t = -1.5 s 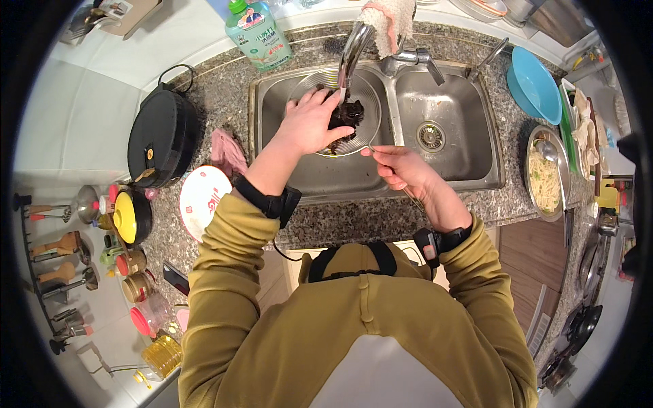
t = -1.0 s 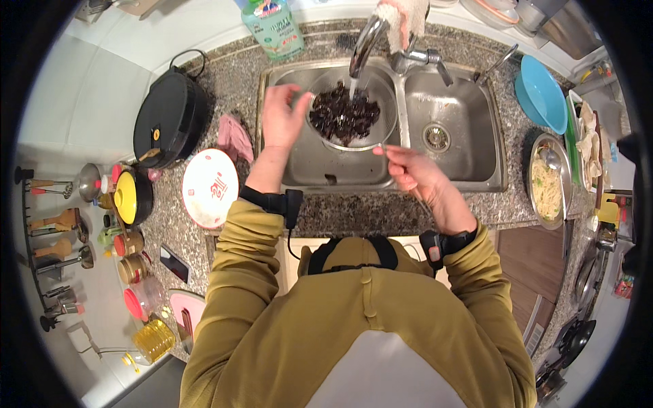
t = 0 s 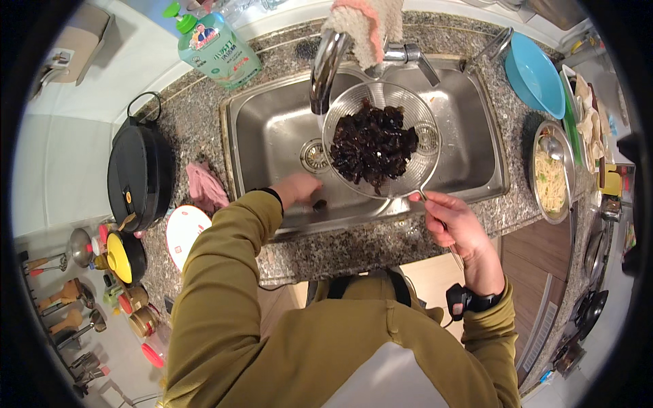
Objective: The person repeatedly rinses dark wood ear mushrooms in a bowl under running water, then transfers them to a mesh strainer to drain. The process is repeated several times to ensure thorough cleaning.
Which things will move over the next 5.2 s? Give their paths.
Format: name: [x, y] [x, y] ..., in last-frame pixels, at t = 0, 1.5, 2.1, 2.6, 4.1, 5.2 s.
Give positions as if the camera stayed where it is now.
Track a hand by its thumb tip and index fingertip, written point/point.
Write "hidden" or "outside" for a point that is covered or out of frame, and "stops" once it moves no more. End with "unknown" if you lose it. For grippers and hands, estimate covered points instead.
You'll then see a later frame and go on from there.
wire mesh strainer: [382, 141] [384, 150] [361, 149] [345, 149] [275, 149] [302, 171]
pile of dark wood ear mushrooms: [372, 144] [376, 155] [356, 155] [341, 157] [271, 157] [306, 177]
small dark mushroom piece: [319, 205] [324, 139] [323, 132] hidden hidden hidden
left hand: [308, 204]/[315, 193] [327, 128]/[331, 122] [322, 128]/[325, 106] [307, 147]/[283, 119] [276, 189]/[265, 175] [323, 178]/[305, 143]
right hand: [428, 203]/[412, 199] [425, 211]/[412, 205] [407, 199]/[394, 197] [398, 197]/[383, 197] [422, 85]/[435, 77] [366, 203]/[355, 208]

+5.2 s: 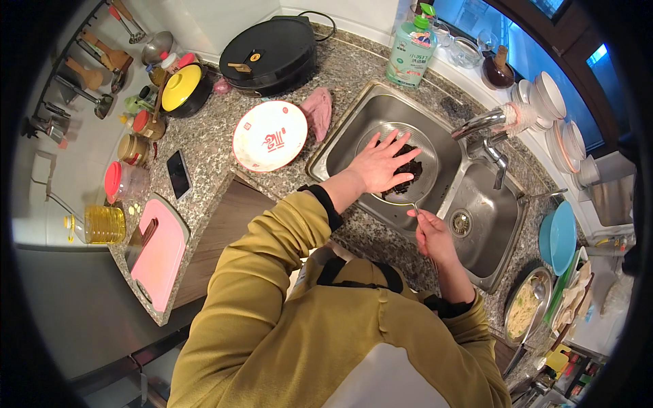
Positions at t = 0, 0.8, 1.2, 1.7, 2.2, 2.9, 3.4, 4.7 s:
wire mesh strainer: [400, 163] [413, 133] [401, 138] [401, 137] [374, 163] [382, 146] [400, 162] [481, 247]
pile of dark wood ear mushrooms: [400, 168] [411, 132] [397, 135] [401, 137] [375, 165] [375, 149] [393, 165] [475, 246]
left hand: [410, 177]/[419, 150] [422, 147]/[436, 123] [406, 151]/[418, 128] [406, 151]/[420, 129] [386, 176]/[396, 153] [283, 133]/[280, 113] [248, 156]/[242, 151] [346, 184]/[346, 185]
right hand: [420, 215]/[408, 214] [435, 202]/[422, 195] [419, 198]/[407, 194] [418, 198]/[406, 191] [401, 209]/[390, 205] [413, 196]/[401, 192] [428, 214]/[416, 210] [474, 305]/[468, 295]

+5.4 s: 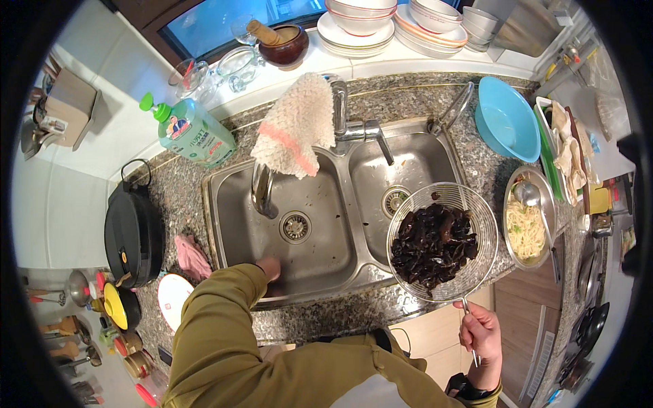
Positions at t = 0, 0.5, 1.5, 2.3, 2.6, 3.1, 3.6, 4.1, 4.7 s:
wire mesh strainer: [442, 242] [454, 238] [426, 227] [460, 224] [466, 215] [466, 206] [453, 204] [445, 202] [423, 200]
pile of dark wood ear mushrooms: [434, 245] [446, 242] [418, 234] [452, 229] [458, 219] [459, 210] [445, 208] [438, 207] [417, 206]
left hand: [274, 270]/[273, 271] [395, 192]/[384, 159] [285, 202]/[282, 195] [361, 199]/[376, 165] [380, 171]/[397, 147] [328, 215]/[338, 199] [273, 248]/[273, 247] [275, 248]/[273, 246] [186, 320]/[186, 320]
right hand: [465, 315]/[455, 305] [476, 317]/[464, 306] [468, 299]/[454, 289] [489, 295]/[477, 286] [491, 286]/[478, 277] [491, 274]/[480, 265] [485, 269]/[472, 260] [485, 264]/[471, 253] [480, 255]/[465, 243]

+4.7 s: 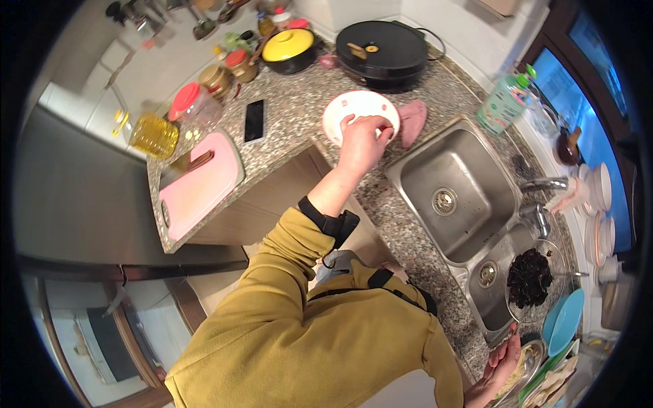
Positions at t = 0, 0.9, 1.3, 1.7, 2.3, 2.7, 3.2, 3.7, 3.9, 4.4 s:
wire mesh strainer: [535, 279] [460, 210] [471, 192] [477, 188] [478, 186] [477, 187] [475, 180] [483, 176] [484, 174] [487, 169]
pile of dark wood ear mushrooms: [530, 278] [456, 209] [467, 189] [471, 187] [472, 187] [475, 187] [472, 177] [484, 174] [484, 171] [487, 166]
left hand: [388, 131]/[386, 130] [195, 181]/[190, 175] [196, 189]/[191, 177] [198, 195]/[193, 182] [232, 184]/[226, 167] [470, 187]/[458, 149] [488, 184]/[488, 155] unknown
right hand: [517, 336]/[515, 324] [459, 269]/[454, 257] [460, 246]/[455, 235] [466, 241]/[461, 234] [471, 238]/[465, 232] [468, 242]/[462, 235] [471, 241]/[466, 230] [480, 239]/[480, 227] [480, 238]/[480, 227] [478, 234]/[478, 223]

